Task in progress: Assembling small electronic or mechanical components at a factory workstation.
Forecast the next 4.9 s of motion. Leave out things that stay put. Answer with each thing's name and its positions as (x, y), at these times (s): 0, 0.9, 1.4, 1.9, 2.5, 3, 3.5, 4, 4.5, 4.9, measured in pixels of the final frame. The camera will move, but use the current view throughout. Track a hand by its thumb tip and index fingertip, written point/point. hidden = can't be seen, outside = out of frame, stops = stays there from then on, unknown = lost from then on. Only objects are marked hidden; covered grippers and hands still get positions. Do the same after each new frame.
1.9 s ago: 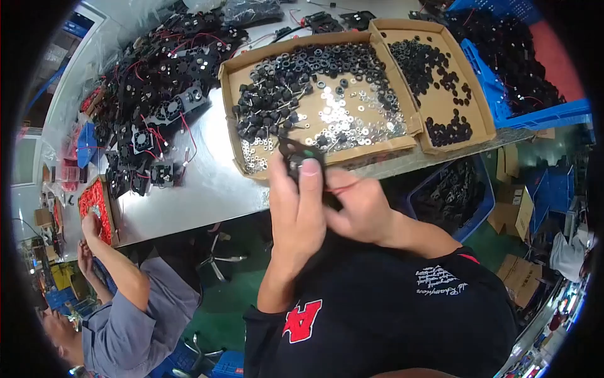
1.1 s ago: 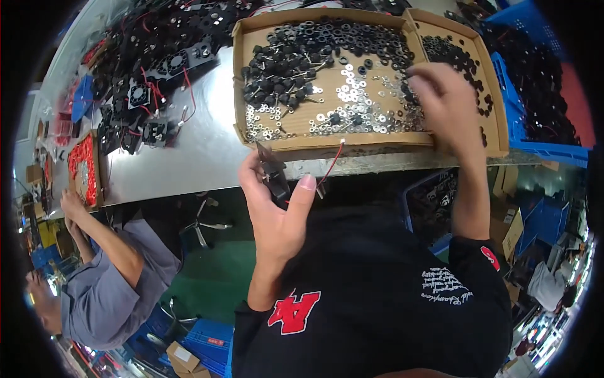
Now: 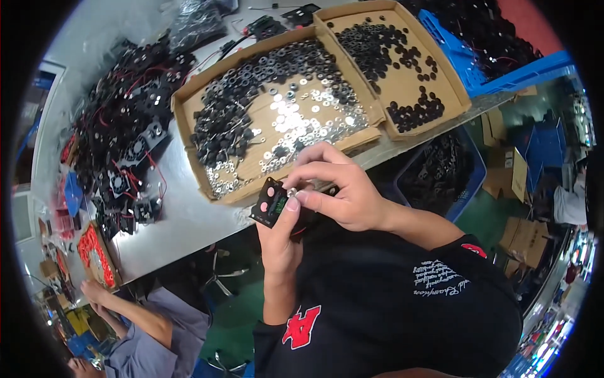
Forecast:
black fan plate assembly with red wire: (272, 202) (287, 206) (292, 205) (293, 205) (292, 194) (305, 196) (309, 198) (307, 194) (309, 194) (293, 191)
black knob with threaded stud: (293, 194) (313, 194) (319, 194) (325, 187) (326, 171) (317, 190) (312, 185) (316, 186) hidden hidden
left hand: (293, 202)/(290, 178) (319, 200)/(309, 189) (327, 198)/(321, 187) (326, 196)/(322, 183) (308, 197)/(314, 180) (314, 212)/(311, 181) (321, 205)/(309, 180) (326, 200)/(293, 178) (312, 196)/(302, 171) (309, 197)/(286, 169)
right hand: (305, 197)/(294, 183) (394, 75)/(399, 71) (346, 190)/(341, 170) (337, 181)/(329, 169) (334, 171)/(320, 153) (321, 196)/(310, 173) (321, 193)/(317, 175) (324, 193)/(312, 173) (328, 176)/(315, 162) (312, 176)/(301, 166)

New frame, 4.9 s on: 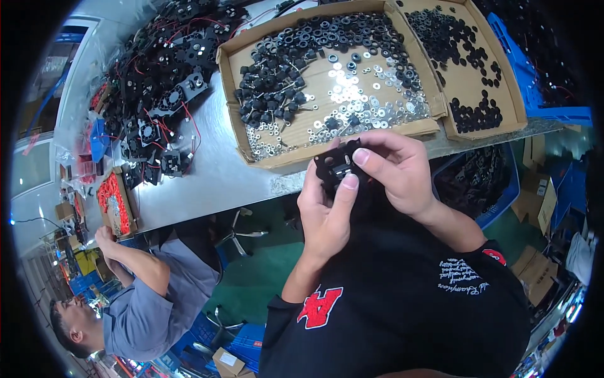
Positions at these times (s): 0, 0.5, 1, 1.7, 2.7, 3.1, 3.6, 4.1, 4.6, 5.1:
black fan plate assembly with red wire: (340, 167) (324, 178) (291, 181) (312, 183) (327, 193) (334, 192) (341, 188) (355, 180) (354, 178) (337, 187)
silver metal washer: hidden hidden hidden hidden hidden hidden (384, 129) (366, 168) (366, 164) (346, 174)
left hand: (355, 177)/(334, 142) (338, 187)/(329, 153) (299, 181)/(291, 159) (323, 184)/(317, 165) (339, 196)/(336, 178) (346, 195)/(343, 176) (352, 190)/(347, 169) (370, 185)/(365, 163) (374, 184)/(366, 162) (349, 193)/(342, 168)
right hand: (363, 156)/(353, 142) (343, 166)/(343, 152) (336, 85)/(336, 70) (339, 148)/(332, 129) (405, 106)/(402, 98) (385, 76)/(386, 69) (392, 129)/(393, 124) (379, 173)/(369, 161) (381, 169)/(372, 156) (356, 122)/(355, 110)

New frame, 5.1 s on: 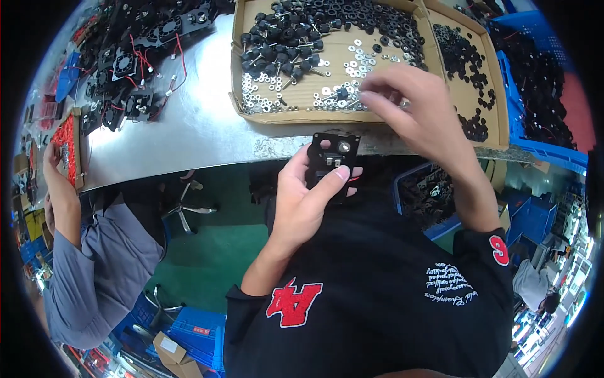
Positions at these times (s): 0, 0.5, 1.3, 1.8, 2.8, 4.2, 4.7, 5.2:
black fan plate assembly with red wire: (332, 160) (316, 159) (342, 150) (344, 150) (338, 150) (344, 148) (343, 146) (336, 145)
silver metal washer: (344, 147) (329, 144) hidden hidden hidden hidden hidden hidden
left hand: (347, 167)/(339, 142) (329, 162)/(324, 139) (360, 155)/(352, 133) (360, 152)/(352, 132) (351, 152)/(342, 132) (345, 156)/(326, 119) (340, 156)/(323, 118) (335, 153)/(317, 118)
right hand: (373, 96)/(373, 85) (333, 70)/(343, 65) (373, 144)/(366, 129) (371, 142)/(366, 129) (364, 149)/(366, 134) (355, 152)/(375, 134) (351, 153)/(373, 125) (344, 153)/(360, 129)

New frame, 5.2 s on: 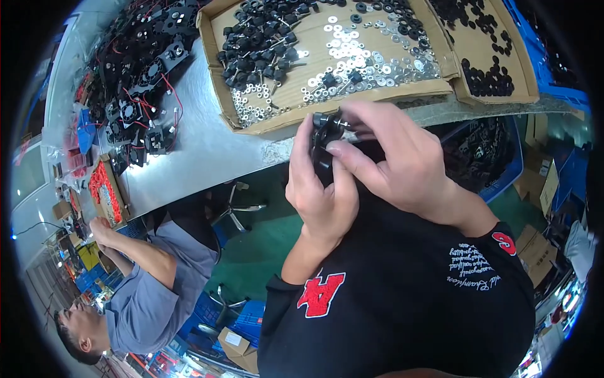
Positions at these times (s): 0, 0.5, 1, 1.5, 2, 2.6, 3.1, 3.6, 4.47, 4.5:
black fan plate assembly with red wire: (327, 144) (318, 147) (314, 164) (316, 171) (213, 107) (183, 98) stops
black fan plate assembly with red wire: hidden hidden hidden hidden hidden hidden hidden outside (285, 142) (283, 140)
black knob with threaded stud: (320, 120) (311, 124) (323, 135) (327, 143) hidden hidden hidden hidden hidden hidden
left hand: (337, 146)/(306, 117) (333, 149)/(299, 121) (291, 149)/(320, 148) (297, 156)/(328, 144) (214, 95)/(204, 89) (219, 109)/(193, 109) (231, 116)/(207, 118) (299, 129)/(291, 119) (303, 159)/(293, 119) (305, 158)/(297, 119)
right hand: (339, 149)/(350, 120) (334, 151)/(343, 132) (349, 149)/(335, 119) (345, 150)/(331, 130) (402, 155)/(396, 147) unknown

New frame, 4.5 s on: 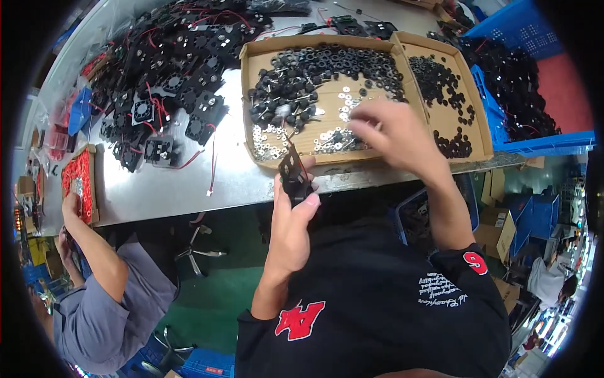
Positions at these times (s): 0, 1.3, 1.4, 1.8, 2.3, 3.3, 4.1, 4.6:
black fan plate assembly with red wire: (294, 177) (294, 176) (291, 177) (316, 181) (335, 194) (351, 201) (363, 184) (367, 163)
black knob with threaded stud: hidden (311, 153) (324, 161) (350, 163) (352, 172) (373, 189) hidden hidden
left hand: (313, 193)/(308, 162) (291, 178)/(283, 156) (296, 172)/(278, 154) (348, 173)/(324, 152) (358, 179)/(339, 165) (381, 196)/(367, 175) (391, 182)/(371, 164) (390, 162)/(384, 158)
right hand: (360, 124)/(359, 115) (317, 149)/(304, 142) (333, 159)/(320, 156) (362, 161)/(346, 148) (369, 170)/(349, 165) (407, 171)/(398, 152) (398, 163)/(381, 157) (394, 164)/(385, 148)

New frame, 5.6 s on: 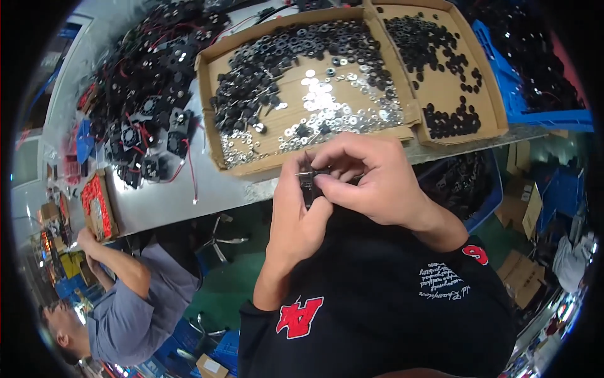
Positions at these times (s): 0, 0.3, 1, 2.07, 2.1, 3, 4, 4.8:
black fan plate assembly with red wire: (310, 181) (316, 167) (321, 169) (231, 210) (229, 208) (249, 212) (290, 186) (302, 184)
left hand: (329, 192)/(316, 151) (326, 173)/(304, 137) (328, 177)/(322, 138) (230, 217)/(230, 181) (228, 212)/(227, 179) (242, 209)/(248, 181) (304, 181)/(300, 164) (319, 189)/(299, 158)
right hand: (328, 180)/(322, 166) (335, 185)/(325, 161) (350, 173)/(337, 153) (358, 50)/(355, 36) (359, 50)/(355, 36) (360, 31)/(358, 23) (320, 181)/(307, 161) (320, 172)/(316, 158)

